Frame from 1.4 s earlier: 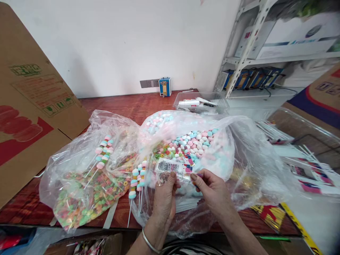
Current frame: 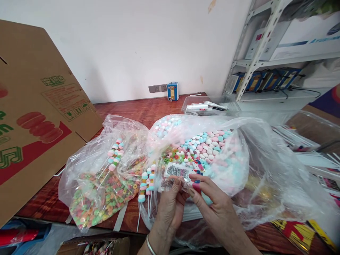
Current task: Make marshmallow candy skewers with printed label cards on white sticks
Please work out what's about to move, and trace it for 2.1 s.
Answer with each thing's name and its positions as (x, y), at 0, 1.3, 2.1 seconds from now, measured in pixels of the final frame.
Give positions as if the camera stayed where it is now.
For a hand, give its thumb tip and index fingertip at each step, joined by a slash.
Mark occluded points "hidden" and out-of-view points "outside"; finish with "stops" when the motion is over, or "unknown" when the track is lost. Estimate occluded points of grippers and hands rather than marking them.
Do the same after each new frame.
clear printed candy wrapper: (180, 183) (180, 188) (115, 197)
left hand: (180, 180)/(178, 179) (177, 181)/(175, 179) (108, 192)/(111, 191)
right hand: (191, 192)/(187, 191) (189, 204)/(186, 187) (152, 185)/(145, 182)

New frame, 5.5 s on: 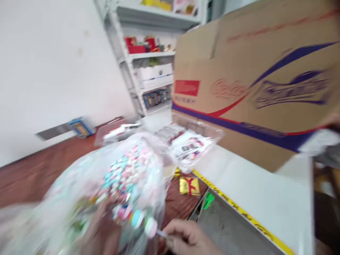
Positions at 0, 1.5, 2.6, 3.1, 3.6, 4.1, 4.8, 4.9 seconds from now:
clear printed candy wrapper: hidden (91, 224) outside outside outside outside outside outside
marshmallow candy skewer: (137, 219) (112, 231) outside outside outside outside outside outside
right hand: (162, 243)/(160, 250) (134, 244)/(133, 248) outside outside outside outside outside outside

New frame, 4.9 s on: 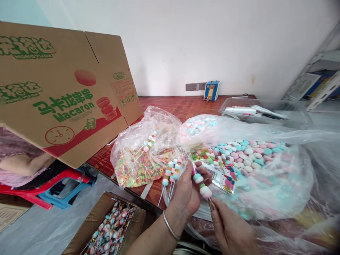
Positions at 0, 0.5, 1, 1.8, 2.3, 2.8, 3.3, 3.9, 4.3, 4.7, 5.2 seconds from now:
clear printed candy wrapper: (186, 159) (187, 166) (189, 168) (206, 179) (205, 176) (205, 179) (210, 178) (188, 159) (190, 153) (192, 154) (200, 154)
marshmallow candy skewer: (199, 181) (204, 185) (204, 192) (218, 194) (220, 193) (219, 197) (221, 196) (201, 168) (205, 169) (207, 169) (215, 171)
left hand: (189, 160)/(198, 163) (186, 157)/(191, 153) (195, 160)/(197, 160) (201, 162)/(203, 159) (200, 164)/(198, 170) (194, 159)/(198, 164) (215, 175)/(214, 175) (192, 152)/(192, 154) (194, 149)/(198, 155) (197, 149)/(202, 155) (209, 152)/(212, 158)
right hand: (211, 210)/(208, 201) (219, 205)/(213, 208) (208, 212)/(213, 186) (220, 196)/(214, 190) (220, 197)/(217, 190) (220, 198)/(212, 193) (220, 196)/(214, 191) (216, 185)/(217, 170) (223, 190)/(218, 186) (225, 188)/(220, 193) (231, 188)/(227, 201)

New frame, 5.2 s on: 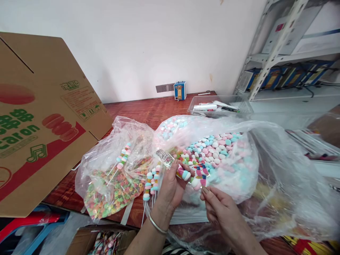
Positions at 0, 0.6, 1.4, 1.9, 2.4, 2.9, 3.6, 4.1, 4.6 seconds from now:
clear printed candy wrapper: (171, 163) (170, 162) (173, 163) (179, 162) (183, 162) (185, 166) (184, 166) (185, 166) (186, 168)
marshmallow candy skewer: (187, 176) (187, 177) (186, 176) (191, 179) (197, 176) (199, 181) stops
left hand: (178, 159)/(182, 164) (175, 153)/(176, 151) (176, 156)/(180, 158) (184, 160)/(188, 165) (191, 161)/(185, 152) (187, 161)/(189, 158) (184, 160)/(186, 158) (189, 162)/(191, 161) (193, 165)/(193, 163)
right hand: (202, 189)/(201, 202) (203, 197)/(200, 196) (200, 197)/(195, 191) (201, 191)/(196, 199) (210, 195)/(205, 195) (210, 202)/(206, 205) (214, 211)/(206, 201) (216, 207)/(209, 199) (214, 209)/(206, 207)

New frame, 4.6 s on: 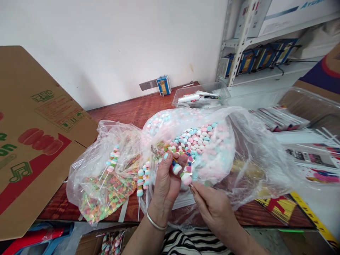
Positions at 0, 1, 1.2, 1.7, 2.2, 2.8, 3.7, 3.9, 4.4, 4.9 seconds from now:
clear printed candy wrapper: (166, 159) (169, 160) (168, 162) (165, 159) (168, 157) (173, 157) (172, 161) (174, 160) (176, 159) (173, 156)
marshmallow candy skewer: (177, 169) (176, 168) (175, 170) (174, 167) (176, 163) (178, 162) (176, 166) (177, 165) (179, 162) (177, 159)
left hand: (172, 154)/(172, 153) (166, 149)/(171, 149) (168, 148)/(172, 150) (161, 144)/(165, 145) (169, 146)/(170, 145) (165, 146)/(174, 145) (166, 144)/(170, 148) (171, 147)/(176, 149) (178, 155)/(176, 152) (171, 158)/(169, 154)
right hand: (193, 190)/(188, 190) (188, 187)/(188, 196) (187, 187)/(187, 198) (189, 186)/(185, 186) (192, 181)/(188, 181) (192, 179)/(188, 187) (190, 180)/(186, 189) (190, 180)/(186, 186) (195, 179)/(191, 184) (192, 175)/(188, 180)

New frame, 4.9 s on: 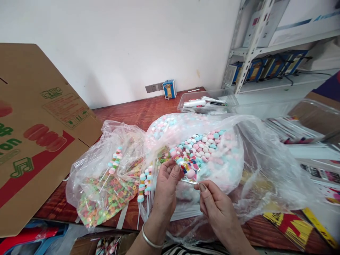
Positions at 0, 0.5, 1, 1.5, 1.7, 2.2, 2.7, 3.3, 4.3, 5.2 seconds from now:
clear printed candy wrapper: (180, 163) (165, 170) (159, 180) (156, 183) (156, 184) (157, 183) (156, 182) (161, 180) (182, 164) (184, 167)
marshmallow candy skewer: (183, 166) (170, 174) (164, 184) (162, 186) (162, 187) (162, 186) (159, 185) (164, 182) (183, 166) (185, 170)
left hand: (178, 165)/(176, 161) (164, 166)/(170, 160) (158, 173)/(161, 175) (167, 182)/(164, 180) (168, 185)/(164, 181) (157, 177)/(160, 177) (154, 164)/(155, 162) (154, 162)/(158, 158) (188, 179)/(191, 178) (190, 188)/(195, 188)
right hand: (200, 185)/(195, 190) (191, 187)/(189, 197) (184, 200)/(182, 198) (176, 195)/(177, 198) (178, 192)/(179, 197) (179, 193)/(180, 194) (175, 206)/(173, 215) (179, 205)/(178, 210) (190, 193)/(187, 188) (198, 189)/(193, 195)

